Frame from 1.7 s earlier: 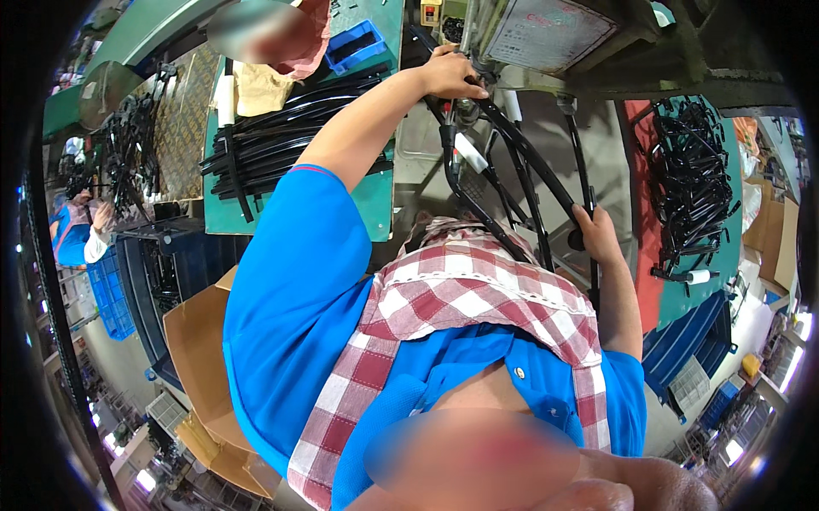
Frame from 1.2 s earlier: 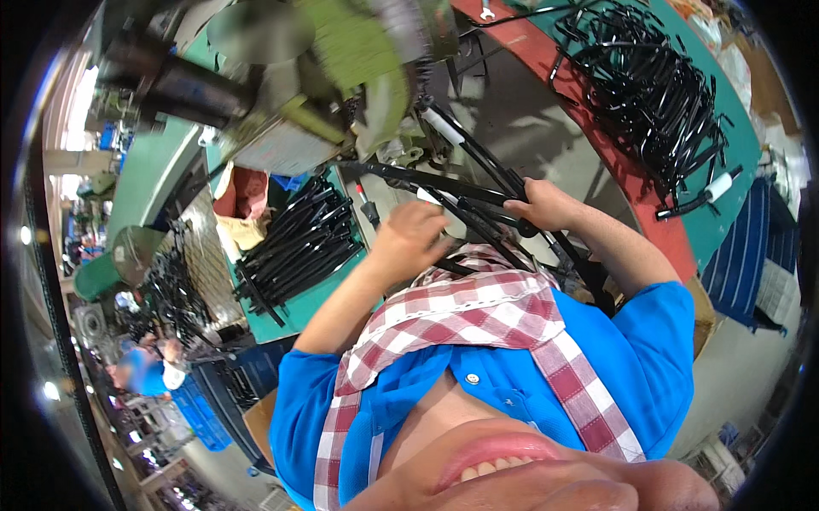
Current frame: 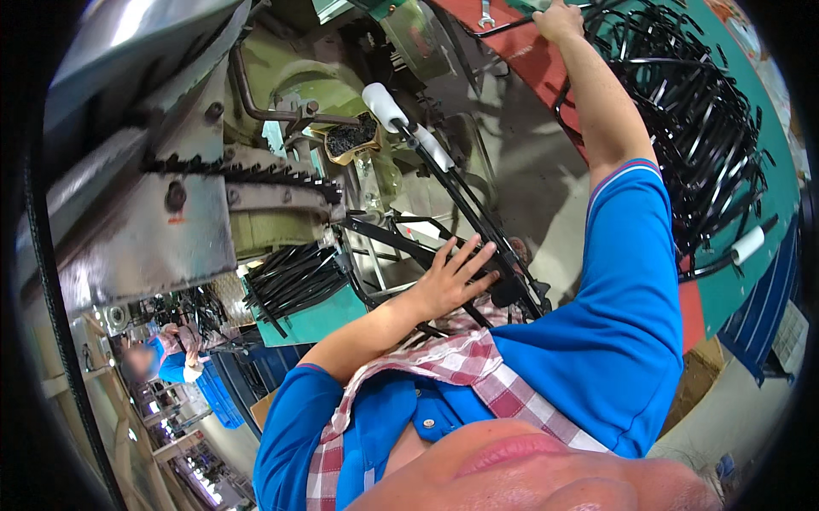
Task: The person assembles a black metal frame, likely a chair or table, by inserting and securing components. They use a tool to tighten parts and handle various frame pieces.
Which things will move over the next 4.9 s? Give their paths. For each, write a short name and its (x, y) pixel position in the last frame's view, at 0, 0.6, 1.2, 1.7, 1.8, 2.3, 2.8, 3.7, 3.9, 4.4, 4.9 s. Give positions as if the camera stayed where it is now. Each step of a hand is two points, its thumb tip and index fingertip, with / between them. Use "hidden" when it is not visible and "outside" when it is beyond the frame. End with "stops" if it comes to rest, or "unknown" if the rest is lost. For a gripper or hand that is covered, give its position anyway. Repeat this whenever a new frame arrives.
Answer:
black tubular metal frame: (454, 243) (454, 230) (450, 232) (397, 206) (411, 185) (420, 139) (437, 138) (457, 175) (457, 176) (470, 182) (498, 184)
white plastic bin: (537, 5) outside outside (395, 282) (347, 303) (290, 296) (304, 282) (280, 310) stops
black and yellow work gloves: hidden outside outside (364, 316) (316, 328) (289, 303) (304, 285) (283, 304) stops
purple-grey rag: hidden hidden hidden hidden hidden (286, 278) (299, 259) (281, 288) stops
silver wrench: hidden outside outside (438, 274) (382, 300) (312, 278) (318, 265) (325, 271) (325, 271) (325, 271) (331, 280)
left hand: (473, 285)/(496, 274) (483, 279)/(501, 265) (475, 269)/(499, 253) (484, 241)/(504, 231) (505, 239)/(528, 232) (524, 214)/(545, 207) (524, 220)/(542, 207) (523, 240)/(541, 234) (516, 240)/(531, 234) (327, 296)/(321, 285) (318, 301)/(307, 292)
right hand: (540, 16)/outside outside/(576, 2) (589, 22)/(591, 21) (486, 281)/(485, 234) (402, 298)/(413, 250) (314, 263)/(316, 259) (322, 250)/(326, 243) (514, 250)/(531, 204) (530, 264)/(549, 220) (548, 273)/(556, 241) (556, 279)/(560, 255)

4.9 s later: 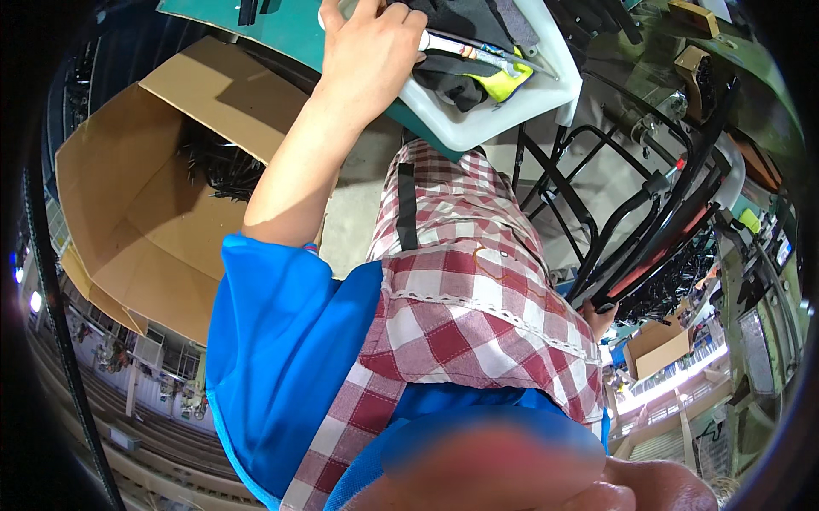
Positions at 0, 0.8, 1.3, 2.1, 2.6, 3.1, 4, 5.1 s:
black tubular metal frame: (627, 211) (627, 208) (628, 212) (631, 214) (634, 218) (632, 215) (638, 216) (617, 193)
black and yellow work gloves: (471, 61) (455, 86) (442, 90) (441, 117) (419, 98) (450, 116) hidden (414, 97)
purple-grey rag: (514, 26) (514, 26) (514, 26) (465, 107) (464, 119) (469, 81) hidden (478, 118)
silver wrench: (445, 45) (459, 72) hidden hidden hidden hidden hidden hidden
left hand: (411, 58)/(413, 27) (430, 80)/(443, 44) (427, 123)/(437, 106) (430, 125)/(436, 114) (434, 158)/(463, 112) (413, 82)/(446, 51) unknown
right hand: (590, 297)/(604, 291) (587, 299)/(599, 295) (588, 301)/(604, 293) (588, 304)/(605, 295) (590, 303)/(605, 297) (591, 301)/(604, 299) (601, 295)/(614, 291) (586, 275)/(598, 274)

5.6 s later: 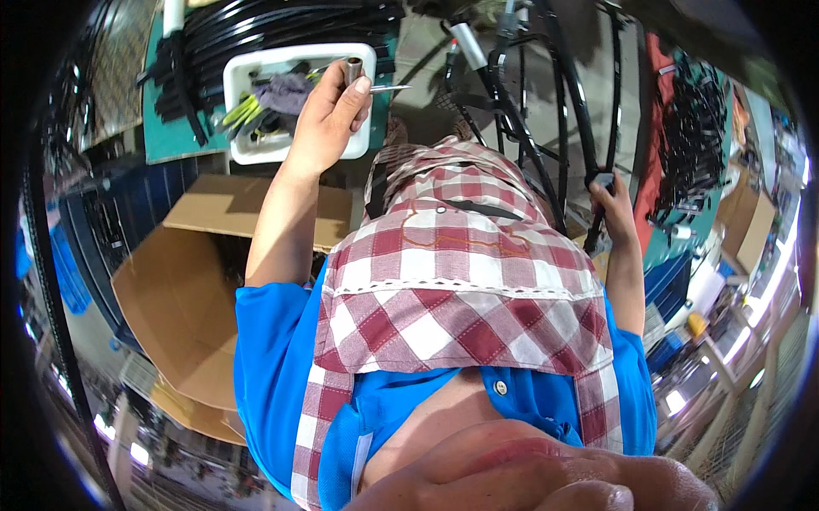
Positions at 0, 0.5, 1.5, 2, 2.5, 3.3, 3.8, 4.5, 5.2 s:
black tubular metal frame: (550, 109) (543, 116) (551, 120) (553, 122) (530, 153) (525, 165) (523, 158) (516, 136) (514, 128)
metal T-handle socket tool: (356, 79) (425, 27) (468, 10) (489, 3) (350, 57) (420, 70) hidden hidden hidden
left hand: (364, 82)/(369, 84) (438, 30)/(436, 35) outside outside/(474, 1) (384, 50)/(376, 55) (426, 73)/(414, 52) (474, 85)/(477, 79) (480, 36)/(468, 18) (476, 18)/outside
right hand: (591, 182)/(594, 172) (584, 150)/(584, 161) (597, 177)/(595, 179) (602, 205)/(597, 198) (583, 251)/(585, 235) (577, 266)/(580, 247) (562, 250)/(568, 233) (555, 226)/(557, 205) (551, 220)/(552, 206)

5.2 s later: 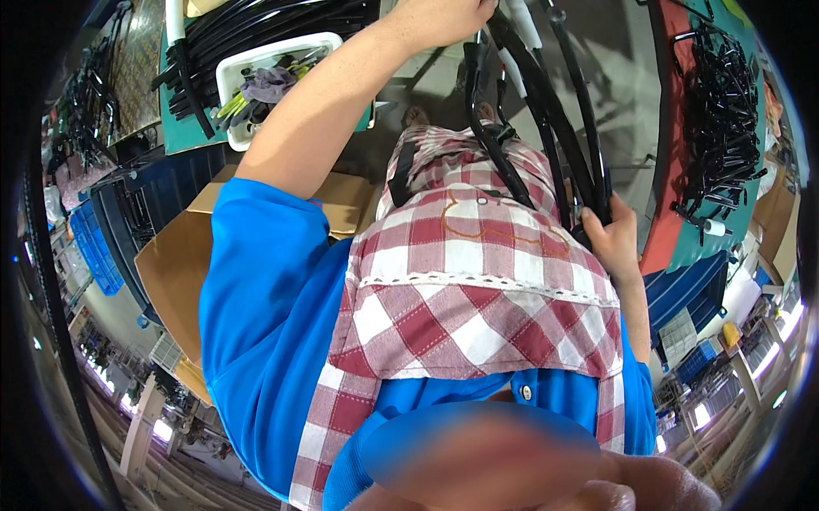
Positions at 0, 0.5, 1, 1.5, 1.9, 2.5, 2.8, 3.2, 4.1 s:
black tubular metal frame: (544, 115) (548, 130) (561, 137) (555, 133) (548, 136) (554, 138) stops
metal T-handle socket tool: hidden (521, 27) (551, 57) (559, 44) (546, 58) (562, 57) (566, 52) (565, 65) (575, 72)
left hand: outside (523, 39)/(509, 17) (540, 60)/(542, 38) (534, 52)/(530, 35) (519, 62)/(523, 41) (539, 62)/(546, 43) (535, 61)/(542, 36) (540, 66)/(547, 47) (549, 64)/(552, 48)
right hand: (586, 211)/(587, 198) (624, 183)/(581, 156) (595, 64)/(527, 73) (554, 92)/(531, 68) (546, 94)/(530, 72) (548, 100)/(536, 65) (551, 101)/(536, 75) (556, 102)/(538, 66) (550, 96)/(540, 61)

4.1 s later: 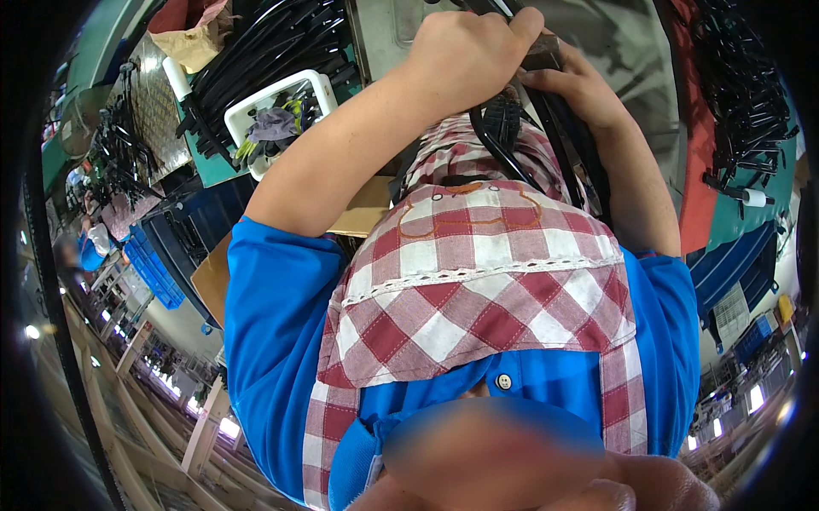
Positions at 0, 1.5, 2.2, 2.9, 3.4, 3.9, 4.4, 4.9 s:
black tubular metal frame: (541, 118) (539, 113) (547, 117) (566, 140) (560, 148) (555, 141) (549, 114) (562, 113)
metal T-handle socket tool: (537, 45) (509, 21) (525, 41) (563, 99) (578, 66) (585, 82) (597, 82) (570, 48)
left hand: (507, 44)/(506, 26) (499, 31)/(499, 15) (496, 48)/(498, 34) (526, 91)/(570, 65) (550, 99)/(574, 67) (565, 81)/(565, 62) outside/(515, 18) (523, 3)/(537, 33)
right hand: (524, 76)/(509, 40) (519, 77)/(506, 35) (537, 82)/(517, 42) (587, 112)/(559, 51) (553, 110)/(554, 94) (567, 84)/(549, 67) (610, 75)/(578, 68) (576, 36)/(552, 46)

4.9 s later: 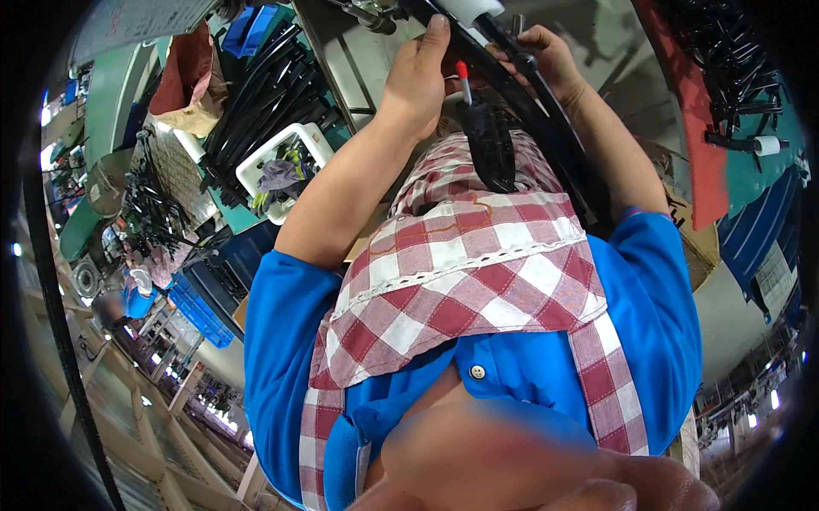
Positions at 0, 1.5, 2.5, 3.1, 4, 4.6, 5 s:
black tubular metal frame: (522, 109) (523, 113) (519, 120) (530, 102) (526, 103) (539, 107) (539, 94)
metal T-handle socket tool: (517, 41) hidden hidden hidden hidden hidden (357, 115)
left hand: (440, 18)/(474, 38) (457, 28)/(474, 44) (467, 41)/(478, 63) (496, 86)/(499, 80) (496, 76)/(495, 59) (493, 72)/(491, 56) (355, 123)/(352, 108)
right hand: (520, 27)/(498, 45) (457, 32)/(441, 46) (461, 52)/(463, 46) (500, 47)/(493, 62) (548, 117)/(545, 130) (546, 125)/(552, 117) (561, 105)/(562, 109)

